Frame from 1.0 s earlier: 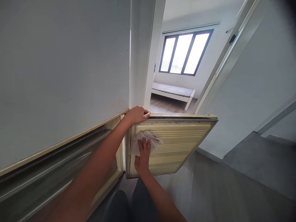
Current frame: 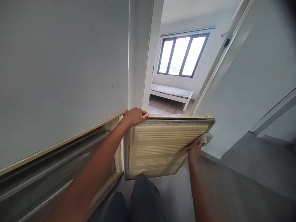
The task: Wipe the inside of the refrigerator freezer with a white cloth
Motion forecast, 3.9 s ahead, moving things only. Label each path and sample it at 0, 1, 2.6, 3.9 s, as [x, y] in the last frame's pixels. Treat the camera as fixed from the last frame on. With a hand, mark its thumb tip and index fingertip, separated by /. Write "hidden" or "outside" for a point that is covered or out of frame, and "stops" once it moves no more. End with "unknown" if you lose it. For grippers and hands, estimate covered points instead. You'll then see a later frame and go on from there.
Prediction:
white cloth: [204, 139] hidden [187, 149] [182, 151]

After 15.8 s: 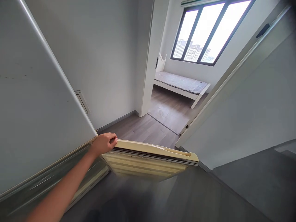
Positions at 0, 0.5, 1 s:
left hand: [117, 139]/[116, 142] outside/[92, 213] outside

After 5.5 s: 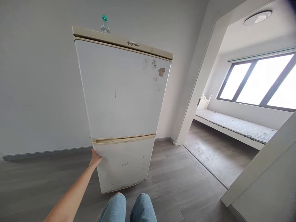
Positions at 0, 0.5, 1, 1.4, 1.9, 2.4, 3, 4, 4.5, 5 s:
white cloth: hidden hidden [148, 207] [123, 200] [122, 195] [126, 194] [124, 199] [124, 203] [108, 208] [109, 206]
left hand: [103, 153]/[97, 148] [132, 219]/[132, 216] outside/[114, 218] [108, 204]/[120, 203] [117, 194]/[121, 189] [117, 200]/[116, 205] [119, 193]/[118, 202] [121, 208]/[124, 191] [113, 189]/[114, 190] [103, 191]/[107, 187]

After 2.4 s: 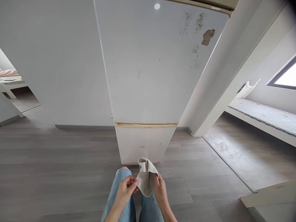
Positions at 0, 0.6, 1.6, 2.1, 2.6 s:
white cloth: [147, 176] [145, 182] [148, 188] [132, 186] [133, 184]
left hand: [138, 179]/[137, 182] [142, 176]/[140, 183] [145, 190]/[146, 175] [135, 171]/[136, 170] [127, 171]/[129, 166]
right hand: [155, 171]/[150, 173] [151, 168]/[149, 166] [149, 178]/[146, 176] [141, 174]/[139, 174] [148, 169]/[146, 169]

